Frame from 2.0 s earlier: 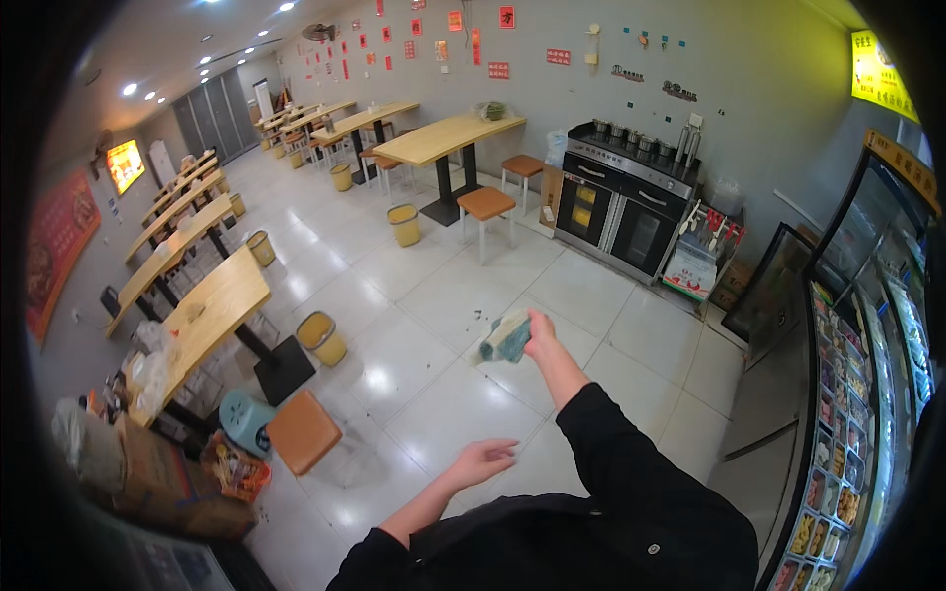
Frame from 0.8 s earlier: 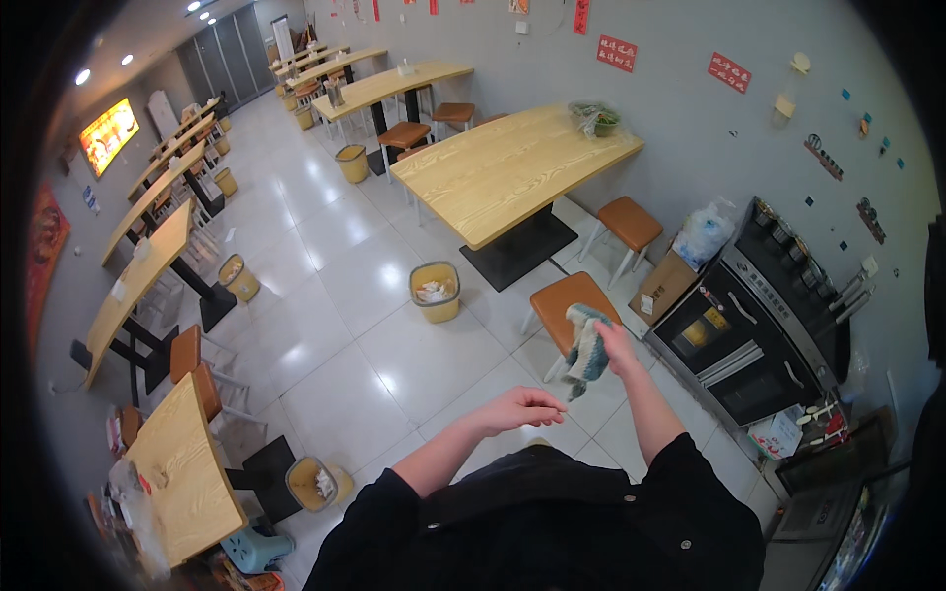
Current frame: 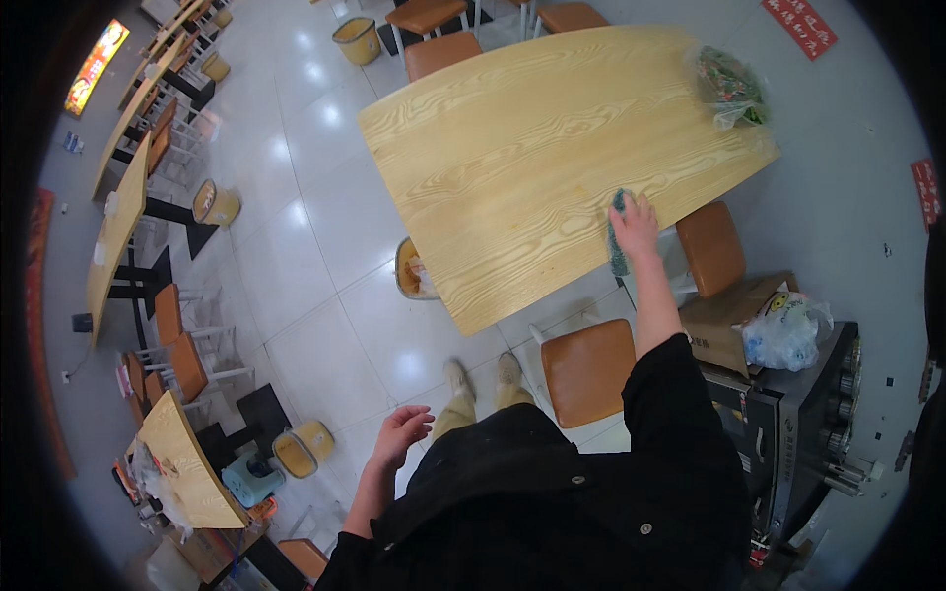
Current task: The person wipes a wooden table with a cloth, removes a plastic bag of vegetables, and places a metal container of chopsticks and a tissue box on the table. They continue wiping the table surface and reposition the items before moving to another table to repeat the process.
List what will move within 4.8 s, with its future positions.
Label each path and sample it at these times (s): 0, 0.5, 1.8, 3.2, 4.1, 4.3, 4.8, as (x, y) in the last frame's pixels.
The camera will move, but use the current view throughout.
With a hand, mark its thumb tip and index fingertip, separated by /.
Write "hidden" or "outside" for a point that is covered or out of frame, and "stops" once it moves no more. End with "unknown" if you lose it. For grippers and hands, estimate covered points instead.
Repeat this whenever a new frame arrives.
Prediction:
green and beige cleaning cloth: (618, 236) (525, 266) (427, 251) (563, 163) (538, 229) (626, 149) (600, 144)
left hand: (423, 416)/(426, 410) (411, 370)/(416, 368) (394, 343)/(399, 341) (438, 341)/(438, 309) (439, 335)/(440, 315) stops
right hand: (612, 212)/(628, 204) (499, 270)/(513, 249) (418, 263)/(412, 247) (549, 174)/(555, 159) (542, 239)/(541, 221) (589, 161)/(606, 149) (569, 156)/(588, 141)

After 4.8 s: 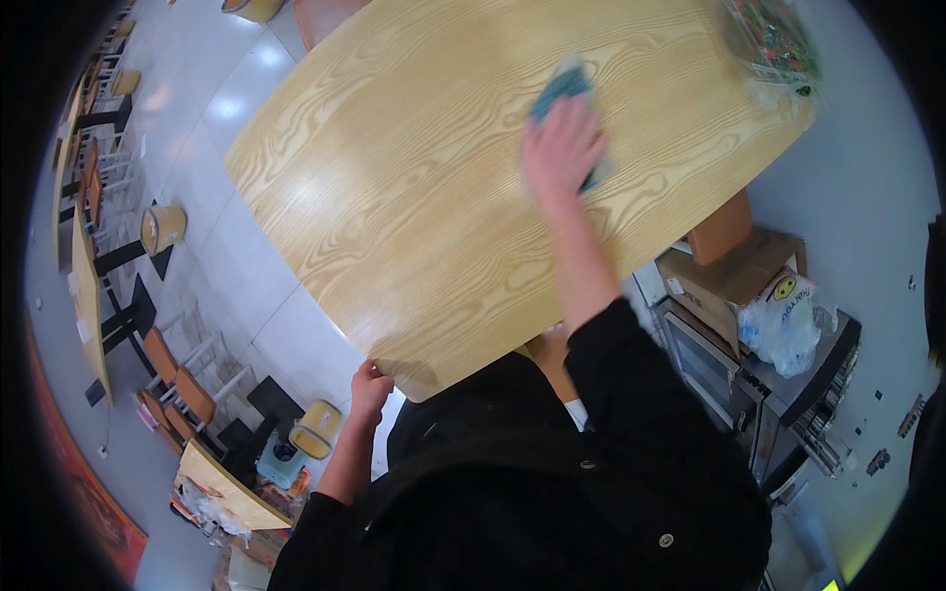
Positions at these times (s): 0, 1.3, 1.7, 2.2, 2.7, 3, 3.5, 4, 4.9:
green and beige cleaning cloth: (566, 118) (470, 105) (441, 100) (285, 152) (313, 268) (381, 313) (265, 145) (321, 214) (268, 180)
left hand: (388, 383)/(388, 360) (395, 384)/(397, 356) (408, 386)/(408, 349) (418, 377)/(413, 345) (422, 368)/(418, 335) (424, 374)/(413, 335) (425, 383)/(412, 344) (417, 382)/(415, 364) (346, 285)/(318, 288)
right hand: (517, 142)/(546, 113) (455, 131)/(468, 106) (429, 130)/(427, 103) (283, 179)/(273, 153) (311, 255)/(312, 250) (385, 336)/(363, 314) (257, 172)/(245, 149) (331, 233)/(309, 221) (276, 193)/(264, 172)

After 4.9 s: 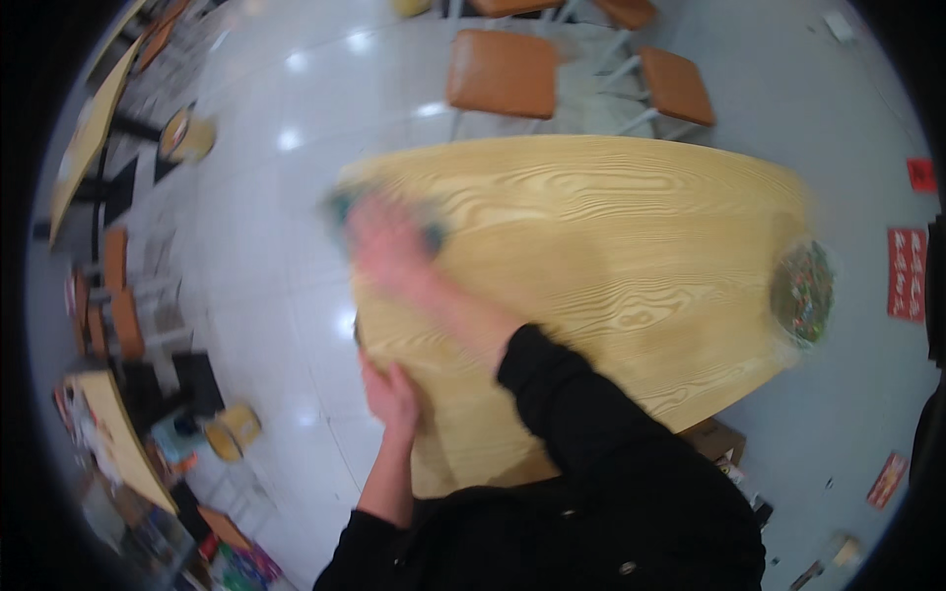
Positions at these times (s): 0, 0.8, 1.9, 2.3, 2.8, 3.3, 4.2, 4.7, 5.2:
green and beige cleaning cloth: (377, 222) (468, 269) (682, 192) (392, 348) (637, 189) (644, 298) (729, 175) (773, 183) (784, 220)
left hand: (394, 365)/(358, 351) (368, 368)/(336, 358) (391, 360)/(355, 346) (326, 385)/(326, 374) (348, 412)/(343, 398) (570, 344)/(571, 318) (578, 324)/(565, 289) (579, 330)/(560, 297) (587, 326)/(567, 293)
right hand: (378, 242)/(377, 210) (481, 254)/(490, 218) (645, 165)/(660, 162) (387, 383)/(365, 362) (589, 195)/(603, 175) (633, 328)/(633, 299) (705, 172)/(718, 157) (768, 175)/(777, 176) (779, 209)/(784, 222)

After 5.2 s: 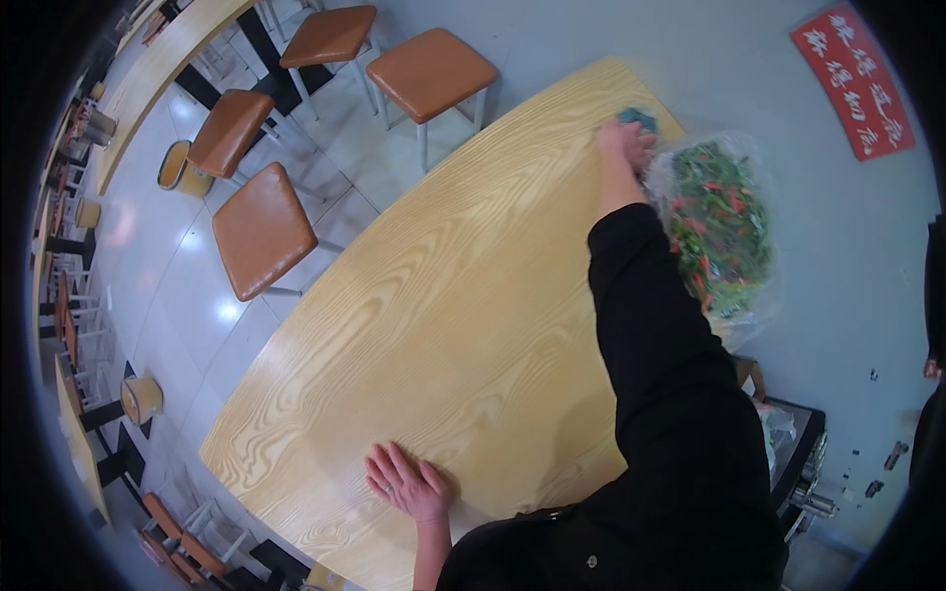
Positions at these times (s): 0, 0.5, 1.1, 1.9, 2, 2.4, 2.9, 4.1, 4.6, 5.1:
green and beige cleaning cloth: (636, 129) (575, 327) (722, 258) (559, 406) (541, 409) (390, 510) (271, 453) (171, 388) (148, 262) (109, 261)
left hand: (423, 463)/(387, 446) (407, 448)/(373, 430) (410, 449)/(375, 438) (474, 464)/(446, 444) (485, 489)/(467, 471) outside/(410, 589) outside (181, 548)/(179, 531) (100, 469)/(98, 468) (67, 329)/(71, 326)
right hand: (619, 123)/(640, 129) (567, 360)/(563, 326) (713, 265)/(714, 252) (545, 439)/(545, 405) (523, 443)/(523, 410) (395, 528)/(374, 509) (273, 468)/(255, 447) (167, 380)/(171, 370) (144, 241)/(148, 240) (103, 244)/(112, 245)

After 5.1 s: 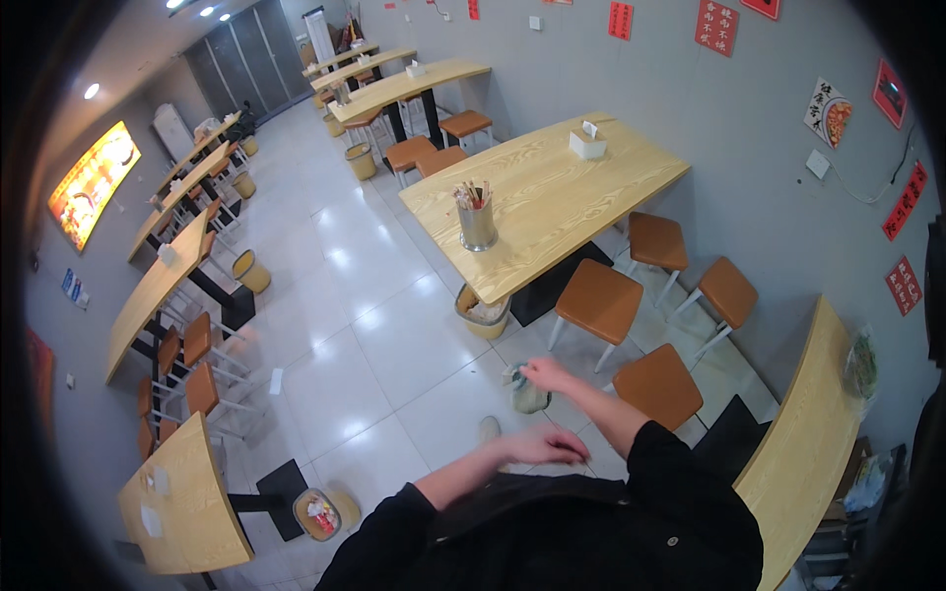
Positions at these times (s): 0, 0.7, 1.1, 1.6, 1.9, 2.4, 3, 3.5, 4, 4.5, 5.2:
green and beige cleaning cloth: (526, 389) (565, 225) (541, 188) (446, 215) (491, 196) (490, 192) (487, 200) (502, 206) (452, 253) (454, 178) (411, 216)
metal container of chopsticks: (476, 219) (476, 219) (476, 219) (476, 219) (476, 219) (476, 219) (482, 212) (477, 237) (408, 299) (412, 303) (413, 309)
red and clear chopstick wrapper: hidden (462, 212) (462, 212) (416, 295) (444, 297) (485, 300) hidden hidden hidden hidden hidden
left hand: (573, 460)/(584, 456) (450, 256)/(442, 247) (453, 231)/(450, 231) (432, 308)/(433, 313) (476, 320)/(476, 323) (489, 312)/(489, 316) (504, 232)/(466, 212) (497, 251)/(473, 238) (429, 301)/(399, 311) (427, 303)/(399, 321) (426, 313)/(398, 326)
right hand: (522, 367)/(531, 373) (557, 238)/(564, 228) (530, 200)/(533, 187) (458, 225)/(446, 217) (499, 208)/(489, 198) (501, 203)/(491, 193) (491, 217)/(484, 204) (497, 228)/(493, 215) (458, 262)/(446, 258) (458, 159)/(450, 163) (425, 223)/(415, 215)

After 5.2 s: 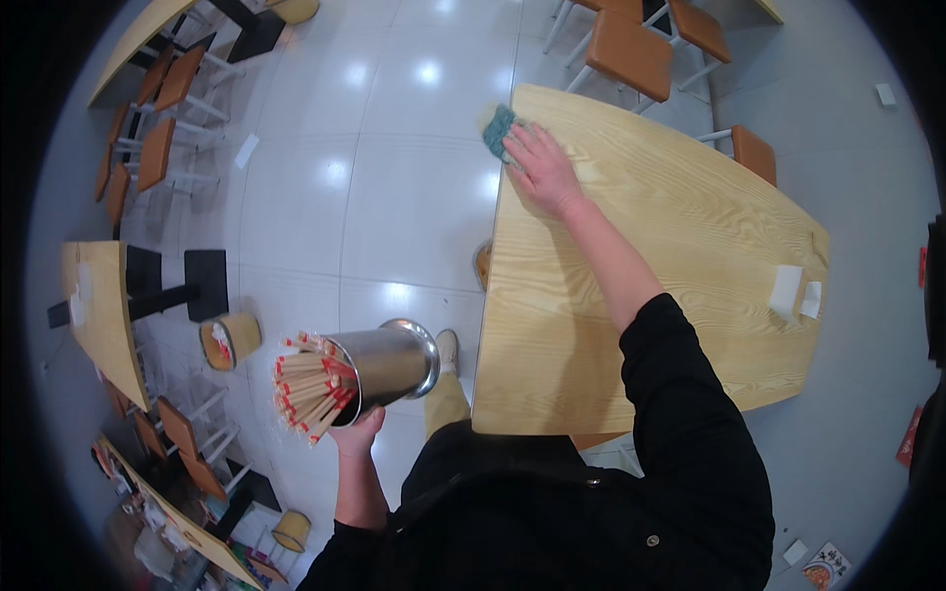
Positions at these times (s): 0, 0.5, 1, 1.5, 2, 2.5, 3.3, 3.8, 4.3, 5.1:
green and beige cleaning cloth: (504, 136) (496, 270) (625, 270) (637, 279) (558, 262) (555, 261) (557, 278) (540, 268) (573, 269) (573, 269)
right hand: (514, 169)/(511, 141) (523, 259)/(517, 239) (657, 248)/(640, 236) (644, 264)/(652, 261) (570, 238)/(574, 230) (590, 233)/(591, 223) (541, 255)/(545, 249) (568, 243)/(566, 232) (557, 272)/(550, 258) (492, 225)/(498, 226)

